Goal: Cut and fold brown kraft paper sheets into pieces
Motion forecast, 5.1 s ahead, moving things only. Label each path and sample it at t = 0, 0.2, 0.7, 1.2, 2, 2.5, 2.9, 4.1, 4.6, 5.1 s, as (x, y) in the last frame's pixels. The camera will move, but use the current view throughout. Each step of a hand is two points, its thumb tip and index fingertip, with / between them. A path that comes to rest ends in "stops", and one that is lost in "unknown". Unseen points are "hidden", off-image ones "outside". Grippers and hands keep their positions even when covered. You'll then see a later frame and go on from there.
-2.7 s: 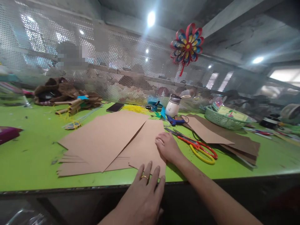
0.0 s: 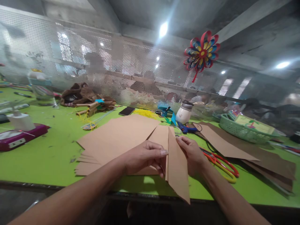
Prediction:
folded brown kraft paper sheet: (177, 166) (173, 162) (169, 166) (172, 172) (174, 176) (175, 171) (176, 172) (162, 170) (164, 170) (161, 170)
left hand: (169, 152)/(166, 165) (167, 144)/(164, 157) (167, 152)/(163, 160) (169, 154)/(159, 161) (168, 149)/(158, 159) (167, 145)/(161, 156) (168, 149)/(159, 158) (167, 149)/(164, 149) (160, 163)/(159, 158) (160, 156)/(157, 158)
right hand: (177, 138)/(176, 143) (177, 138)/(176, 143) (184, 146)/(182, 148) (180, 142)/(175, 131) (185, 147)/(184, 143) (187, 146)/(189, 157) (187, 148)/(191, 161) (173, 179)/(165, 167) (163, 196)/(152, 183) (159, 177)/(159, 163)

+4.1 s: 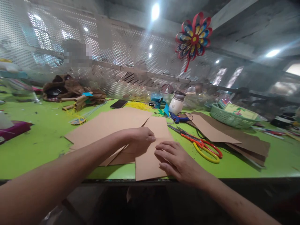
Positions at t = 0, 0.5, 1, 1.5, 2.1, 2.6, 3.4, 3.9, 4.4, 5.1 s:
folded brown kraft paper sheet: (152, 159) (154, 158) (152, 159) (152, 158) (154, 158) (153, 158) (155, 159) (158, 158) (159, 157) (158, 156)
left hand: (158, 139)/(155, 140) (151, 153)/(151, 148) (151, 146)/(149, 148) (151, 144)/(149, 146) (151, 153)/(149, 157) (151, 155)/(150, 156) (150, 156)/(147, 159) (150, 154)/(150, 156) unknown
right hand: (161, 165)/(154, 156) (151, 181)/(141, 171) (149, 165)/(149, 153) (154, 158)/(153, 145) (154, 158)/(153, 147) (154, 159)/(154, 149) (134, 209)/(136, 175) (141, 206)/(143, 175) (146, 202)/(152, 171) (170, 190)/(170, 170)

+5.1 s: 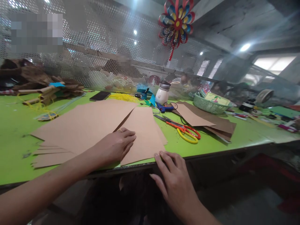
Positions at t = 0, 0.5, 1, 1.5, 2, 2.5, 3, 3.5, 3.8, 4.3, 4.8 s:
folded brown kraft paper sheet: (142, 144) (141, 145) (140, 145) (138, 143) (137, 147) stops
orange and black utility knife: (172, 124) (172, 124) (172, 124) (171, 122) (177, 118) (176, 130) (178, 129) (178, 131) (179, 130) (179, 133) (179, 151)
left hand: (134, 142)/(137, 142) (135, 141)/(135, 144) (139, 134)/(135, 133) (139, 127)/(135, 130) (139, 129)/(134, 133) stops
right hand: (154, 173)/(154, 156) (163, 166)/(159, 149) (150, 177)/(146, 157) (171, 127)/(169, 124) (178, 123)/(176, 119) (182, 134)/(177, 129) (184, 134)/(179, 129) (184, 136)/(180, 129) (185, 135)/(180, 129) (185, 137)/(180, 130) (185, 154)/(179, 148)

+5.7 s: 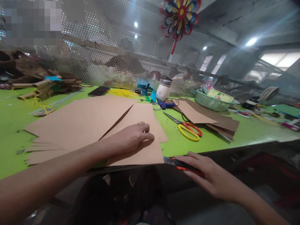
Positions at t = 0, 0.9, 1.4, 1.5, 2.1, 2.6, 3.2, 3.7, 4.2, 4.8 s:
orange and black utility knife: (181, 166) (179, 167) (175, 172) (174, 171) (164, 173) (154, 174) (151, 175) (166, 172) (160, 173) (157, 174)
left hand: (151, 140)/(150, 142) (151, 141)/(156, 140) (152, 141)/(155, 140) (152, 142)/(155, 141) (151, 142)/(155, 141) (151, 142)/(155, 141) (151, 142)/(154, 141) (146, 140)/(146, 142) (129, 148)/(137, 147) (129, 150)/(137, 149)
right hand: (188, 173)/(176, 160) (187, 175)/(174, 162) (184, 182)/(172, 166) (181, 180)/(169, 165) (172, 183)/(161, 166) (160, 185)/(150, 170) (157, 184)/(146, 169) (171, 180)/(160, 166) (166, 182)/(156, 168) (162, 182)/(151, 169)

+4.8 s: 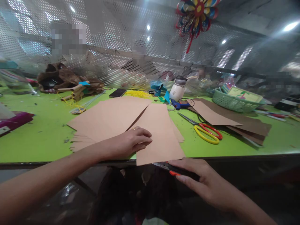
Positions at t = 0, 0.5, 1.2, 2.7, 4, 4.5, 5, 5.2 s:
folded brown kraft paper sheet: (158, 145) (158, 145) (159, 146) (157, 147) (156, 132) (157, 133) (157, 137) (157, 142)
small brown kraft paper piece: hidden hidden hidden hidden hidden (182, 108) (187, 112) (188, 111)
orange and black utility knife: (175, 169) (172, 170) (170, 174) (185, 126) stops
left hand: (147, 145)/(154, 145) (147, 145)/(154, 145) (147, 146)/(153, 146) (142, 148)/(153, 130) (149, 115)/(150, 116) (149, 120)/(149, 117) (149, 117)/(150, 113) (152, 118)/(153, 110)
right hand: (180, 178)/(169, 165) (178, 179)/(167, 166) (176, 184)/(165, 169) (168, 138)/(168, 126) (170, 120)/(172, 121) (197, 104)/(198, 106) (198, 104)/(198, 101) (179, 106)/(178, 108)

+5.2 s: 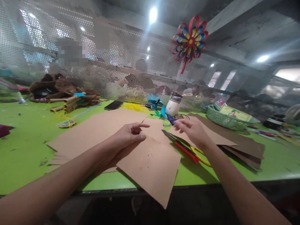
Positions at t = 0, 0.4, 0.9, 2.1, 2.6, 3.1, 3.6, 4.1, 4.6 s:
folded brown kraft paper sheet: (152, 166) (160, 137) (147, 142) (144, 167) (143, 171) (143, 171) (147, 170) (149, 178) (149, 178)
orange and black utility knife: (182, 146) (181, 145) (179, 143) (197, 150) (194, 151) (195, 161) (204, 187) (205, 194) (206, 195)
left hand: (148, 138)/(149, 128) (141, 122)/(142, 123) (144, 134)/(146, 132) (147, 147)/(143, 150) (147, 150)/(143, 153) (148, 151)/(144, 154) (149, 153)/(147, 154) (161, 165)/(167, 166) (160, 166)/(167, 165)
right hand: (177, 125)/(175, 126) (166, 129)/(167, 134) (175, 140)/(173, 147) (199, 158)/(193, 150) (202, 159)/(195, 150) (205, 168)/(195, 159) (212, 196)/(200, 183) (218, 205)/(198, 188) (215, 205)/(199, 188)

